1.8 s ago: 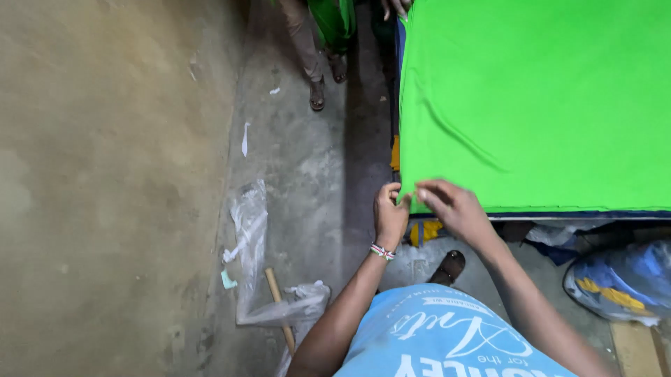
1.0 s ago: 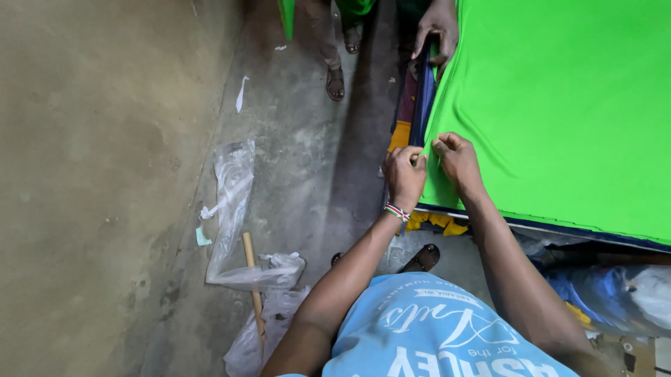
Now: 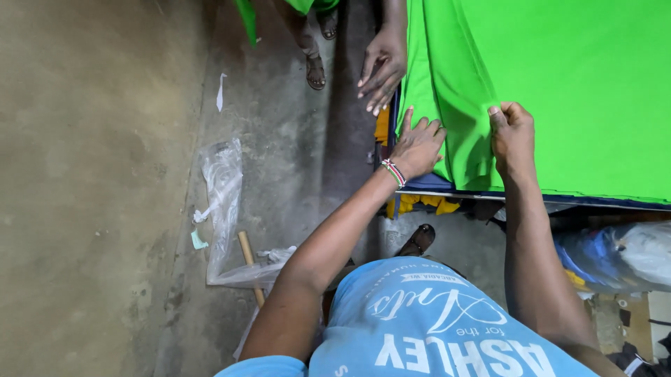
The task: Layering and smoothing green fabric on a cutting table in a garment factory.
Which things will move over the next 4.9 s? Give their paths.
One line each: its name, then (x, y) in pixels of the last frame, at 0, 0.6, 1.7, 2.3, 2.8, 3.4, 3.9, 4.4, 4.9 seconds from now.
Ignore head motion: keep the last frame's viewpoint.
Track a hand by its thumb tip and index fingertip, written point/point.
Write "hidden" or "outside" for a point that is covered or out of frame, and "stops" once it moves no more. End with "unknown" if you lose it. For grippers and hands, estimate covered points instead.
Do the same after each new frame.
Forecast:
bright green fabric sheet: (550, 99) (531, 96) (528, 82) (531, 72) (532, 71) (530, 73) (523, 96) (551, 91) (552, 71)
left hand: (439, 153)/(443, 133) (410, 166)/(403, 170) (390, 131)/(388, 131) (394, 148)/(393, 149) (395, 149)/(394, 153) (395, 156)/(393, 158) (387, 172)/(386, 172) (387, 176)/(390, 173) (398, 121)/(386, 107)
right hand: (492, 107)/(489, 109) (448, 113)/(453, 110) (438, 119)/(442, 116) (437, 118)/(441, 116) (438, 118)/(441, 116) (426, 126)/(436, 117) (428, 135)/(438, 124) (395, 165)/(401, 158) (398, 168)/(400, 166)

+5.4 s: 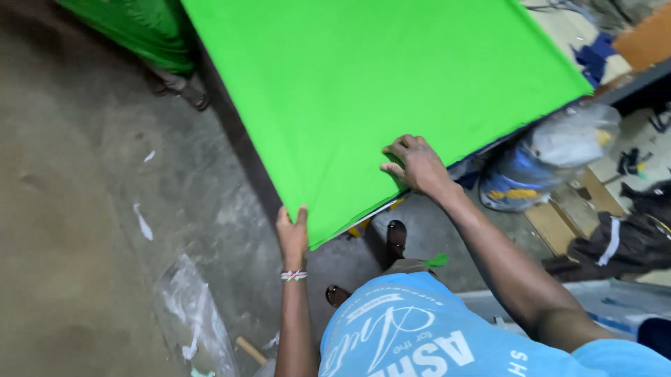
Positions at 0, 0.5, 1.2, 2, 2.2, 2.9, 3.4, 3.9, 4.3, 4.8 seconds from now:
bright green fabric sheet: (383, 84) (374, 85) (324, 70) stops
bright green fabric sheet: hidden hidden outside (184, 256) (221, 281) (175, 313) (149, 288) (11, 265) (115, 248) (162, 304)
left hand: (305, 204)/(293, 200) (312, 219)/(304, 208) (111, 303)/(150, 228) (178, 355)/(191, 360) outside/(171, 362) outside outside outside/(176, 367) (226, 373)/(233, 361) (223, 372)/(222, 367)
right hand: (385, 162)/(387, 149) (517, 91)/(530, 102) (281, 78)/(231, 93) (236, 310)/(235, 283) (288, 301)/(287, 289) (352, 296)/(347, 287) (346, 335)/(340, 320) outside (226, 343)/(229, 336) outside

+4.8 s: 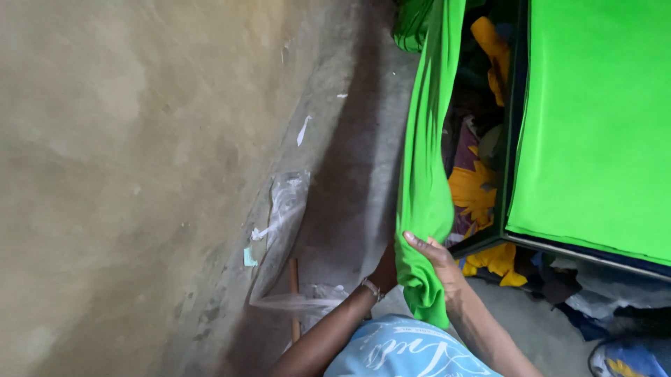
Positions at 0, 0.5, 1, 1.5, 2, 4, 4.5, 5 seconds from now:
bright green fabric sheet: (428, 157) (443, 198) (425, 144) (445, 109) (420, 141) (427, 122) (463, 126) (409, 133)
left hand: (414, 236)/(412, 234) (349, 263)/(367, 253) (436, 206)/(425, 196) (434, 224)/(427, 221) (385, 236)/(387, 224) (137, 139)/(135, 141) (193, 190)/(207, 165) (403, 242)/(400, 249)
right hand: (410, 235)/(414, 236) (515, 285)/(501, 272) (425, 291)/(420, 281) (425, 271)/(429, 268) (438, 234)/(433, 229) unknown

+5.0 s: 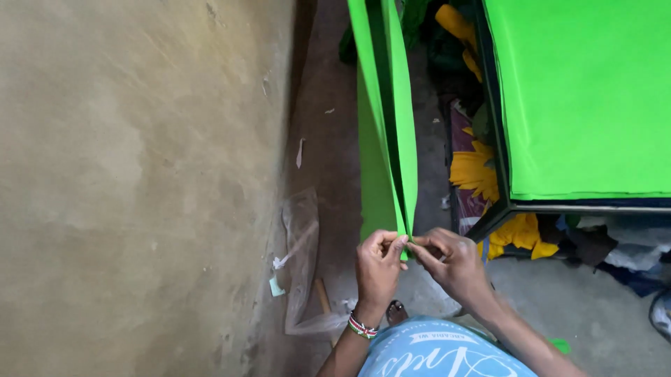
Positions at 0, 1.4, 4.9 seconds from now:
bright green fabric sheet: (386, 131) (410, 167) outside
left hand: (405, 236)/(404, 243) (387, 262)/(389, 257) (393, 189)/(389, 188)
right hand: (410, 248)/(415, 249) (409, 275)/(411, 273) unknown

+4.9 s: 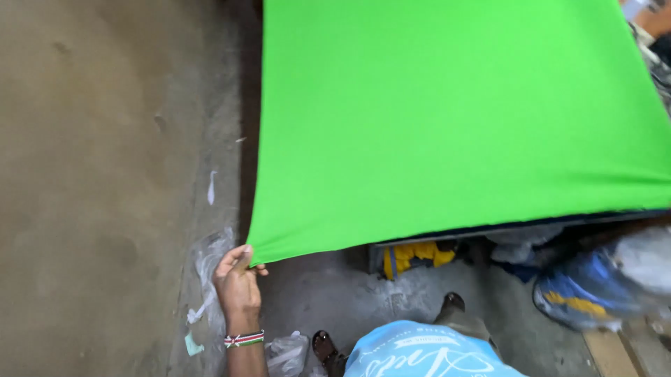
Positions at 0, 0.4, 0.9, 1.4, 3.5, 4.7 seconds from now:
bright green fabric sheet: (451, 115) (448, 96) (450, 107) (458, 130) (466, 98) (444, 87)
left hand: (247, 258)/(245, 256) (311, 205)/(306, 206) (330, 215)/(328, 214) (335, 223)/(331, 223) (355, 193)/(349, 187) (516, 170)/(508, 158)

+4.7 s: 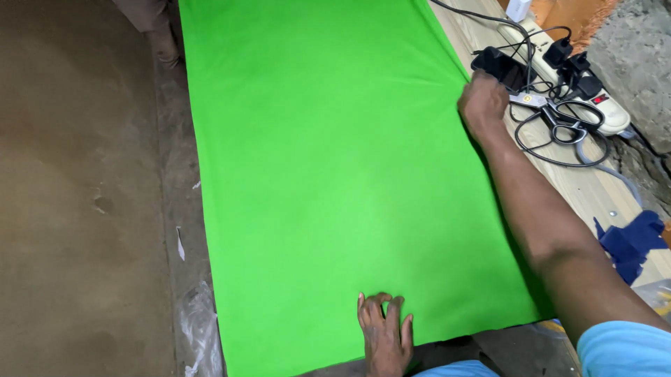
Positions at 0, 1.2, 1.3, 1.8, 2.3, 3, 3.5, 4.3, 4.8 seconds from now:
bright green fabric sheet: (351, 173) (348, 160) (348, 160) (348, 160) (348, 160) (365, 230) (364, 208) (364, 193) (434, 285)
left hand: (408, 312)/(400, 297) (406, 311)/(397, 298) (406, 310)/(397, 296) (400, 313)/(397, 301) (262, 321)/(241, 313) (254, 333)/(244, 332) (257, 333)/(253, 336) (255, 338)/(253, 340) (430, 286)/(397, 237)
right hand: (468, 87)/(476, 80) (423, 108)/(440, 83) (439, 124)/(458, 99) (499, 232)/(515, 199) (511, 238)/(524, 206) (511, 263)/(524, 228) (518, 253)/(528, 221) (525, 254)/(533, 224) unknown

